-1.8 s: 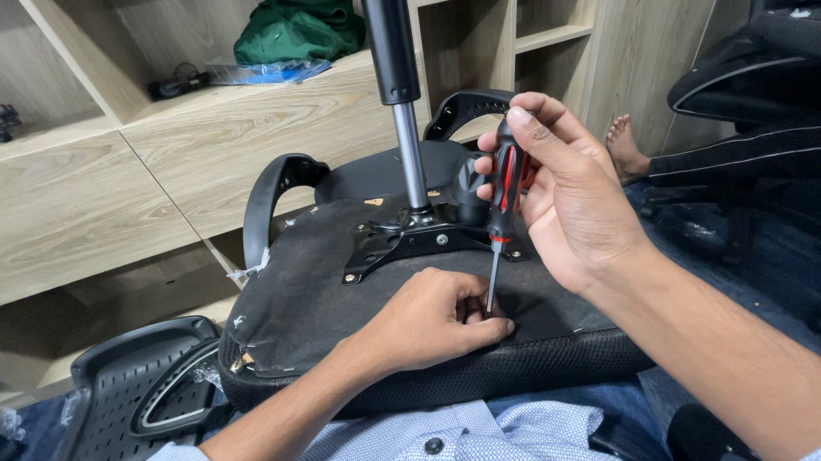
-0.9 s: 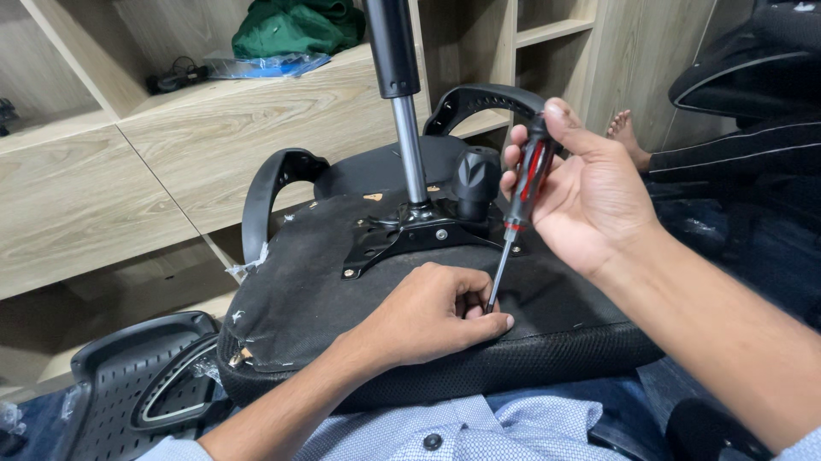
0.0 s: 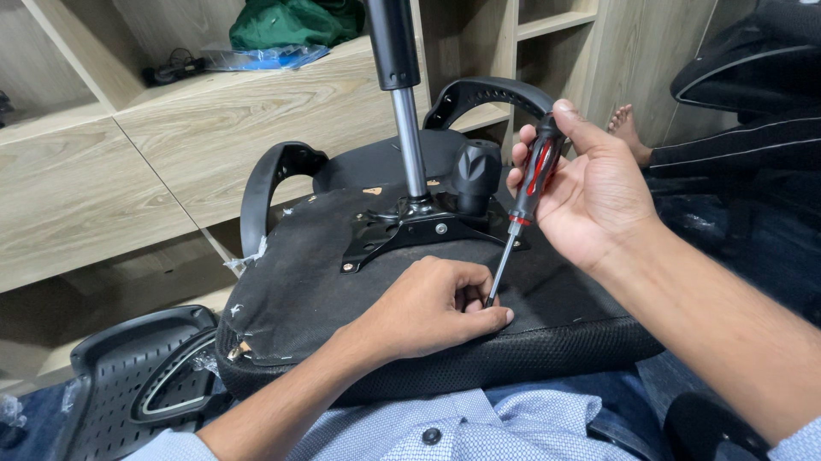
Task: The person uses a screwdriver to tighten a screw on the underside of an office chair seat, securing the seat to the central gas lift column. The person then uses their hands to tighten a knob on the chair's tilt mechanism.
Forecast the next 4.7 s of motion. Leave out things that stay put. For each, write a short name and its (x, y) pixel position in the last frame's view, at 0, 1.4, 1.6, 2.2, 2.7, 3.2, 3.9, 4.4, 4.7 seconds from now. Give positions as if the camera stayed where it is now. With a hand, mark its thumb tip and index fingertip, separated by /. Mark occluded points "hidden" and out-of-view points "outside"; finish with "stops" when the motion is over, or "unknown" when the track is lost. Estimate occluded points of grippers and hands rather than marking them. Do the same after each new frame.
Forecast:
red and black screwdriver: (525, 201) (507, 195) (507, 194) (508, 194) (506, 194) (509, 196) (499, 195) stops
right hand: (563, 104)/(548, 119) (523, 107)/(522, 94) (529, 104)/(521, 93) (510, 114)/(512, 94) (523, 109)/(503, 93) (515, 110)/(510, 97) (494, 123)/(487, 98) (493, 132)/(491, 93) (495, 129)/(494, 94)

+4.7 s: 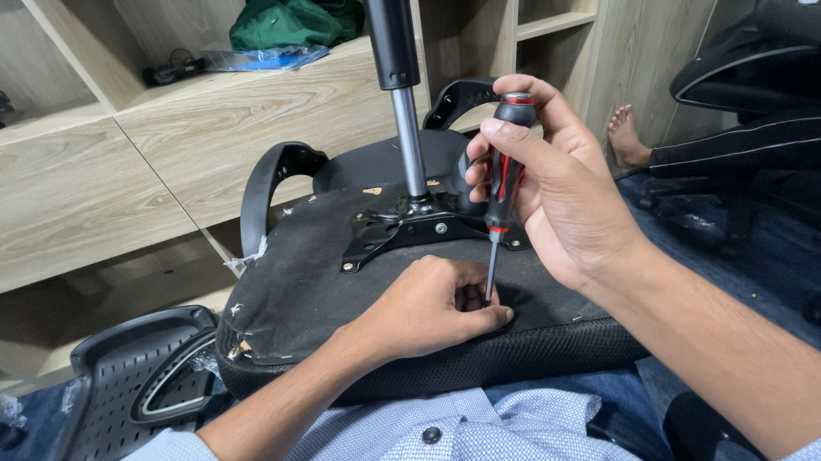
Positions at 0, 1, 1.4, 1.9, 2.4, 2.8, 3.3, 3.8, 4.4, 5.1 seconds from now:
red and black screwdriver: (502, 195) (510, 191) (510, 192) (514, 192) stops
right hand: (495, 127)/(494, 92) (503, 133)/(508, 87) (498, 138)/(508, 89) (501, 140)/(516, 88) (504, 137)/(516, 90) (504, 137)/(517, 90) (503, 138)/(516, 88) (503, 139)/(517, 88) (504, 140)/(518, 90) (507, 144)/(527, 91)

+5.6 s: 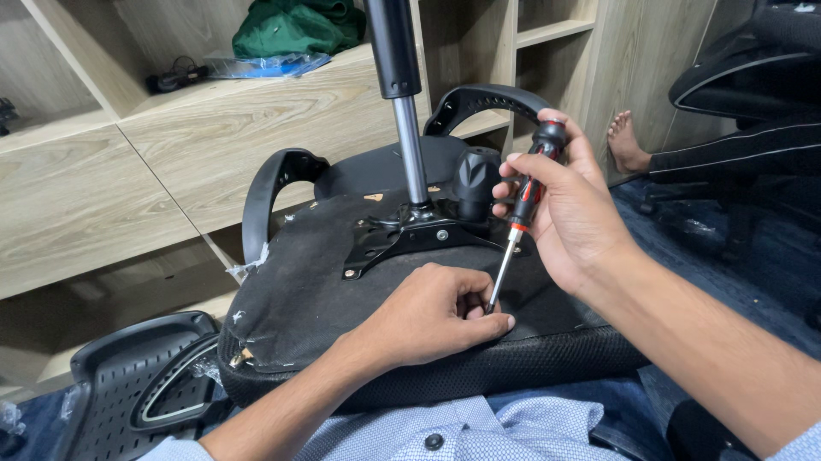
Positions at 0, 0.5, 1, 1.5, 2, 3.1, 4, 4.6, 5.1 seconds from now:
red and black screwdriver: (523, 210) (523, 241) (513, 240) (508, 206) (510, 200) stops
right hand: (517, 157)/(540, 114) (528, 183)/(539, 175) (508, 157)/(512, 148) (506, 130)/(511, 119) (506, 126)/(515, 101) (524, 108)/(506, 96) (514, 106)/(509, 101) (523, 106)/(515, 98) (533, 101)/(516, 99)

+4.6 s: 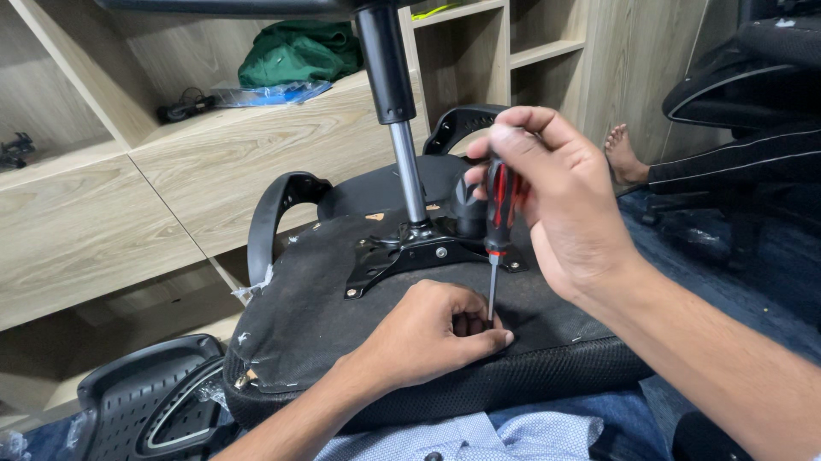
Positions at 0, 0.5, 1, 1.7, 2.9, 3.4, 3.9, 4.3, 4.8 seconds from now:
right hand: (506, 133)/(499, 125) (516, 127)/(501, 125) (517, 123)/(496, 124) (520, 122)/(499, 121) (507, 133)/(497, 127) (507, 133)/(496, 128) (509, 133)/(498, 126) stops

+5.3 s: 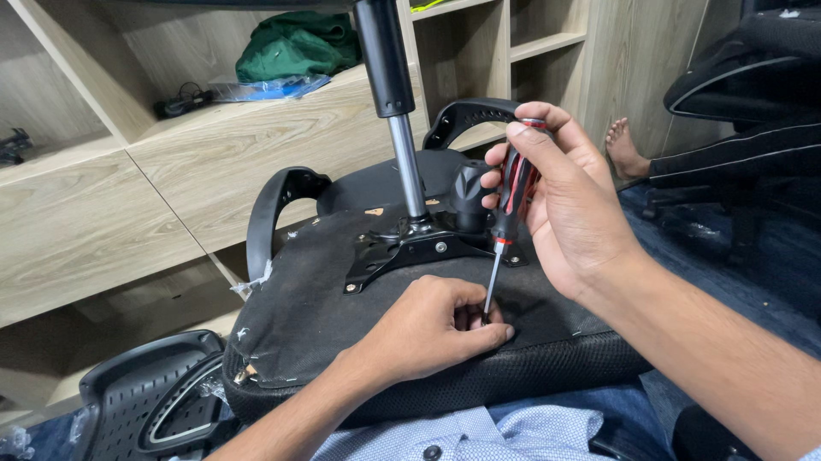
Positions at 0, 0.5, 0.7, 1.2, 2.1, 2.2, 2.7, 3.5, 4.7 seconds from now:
red and black screwdriver: (508, 214) (509, 214) (509, 215) (513, 215) (490, 234) (489, 235) stops
left hand: (506, 334)/(492, 335) (505, 333)/(490, 336) (505, 333)/(490, 335) (505, 332)/(488, 335) (499, 335)/(494, 332) (499, 335)/(493, 332) (499, 336)/(491, 334) (499, 336)/(489, 335) (480, 350)/(496, 337)
right hand: (520, 128)/(516, 117) (519, 131)/(518, 117) (520, 131)/(518, 117) (520, 138)/(528, 119) (496, 139)/(499, 146) (494, 142)/(502, 144) (495, 140)/(475, 143) (479, 149)/(482, 140) (479, 154)/(479, 139)

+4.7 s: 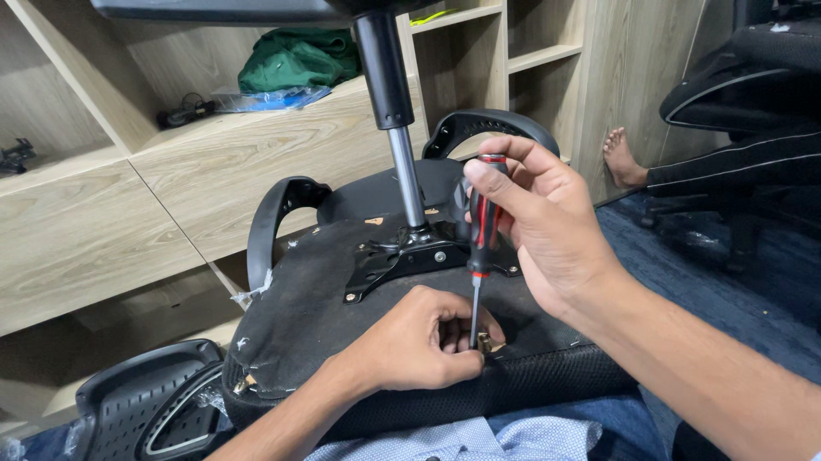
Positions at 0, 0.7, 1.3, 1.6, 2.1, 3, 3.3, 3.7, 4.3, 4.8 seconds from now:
red and black screwdriver: (482, 248) (482, 232) (487, 224) (492, 229) (489, 230) (496, 232) (492, 231) (494, 232) (492, 231) (474, 239)
left hand: (479, 360)/(495, 347) (489, 347)/(491, 338) (492, 333)/(495, 320) (494, 335)/(494, 321) (496, 336)/(496, 335) (498, 341)/(493, 337) stops
right hand: (477, 166)/(476, 150) (488, 155)/(475, 129) (501, 141)/(477, 126) (489, 147)/(486, 135) (509, 135)/(472, 129) (483, 149)/(486, 136) (499, 142)/(473, 127) (471, 167)/(472, 154) (488, 154)/(462, 152) (457, 174)/(441, 159)

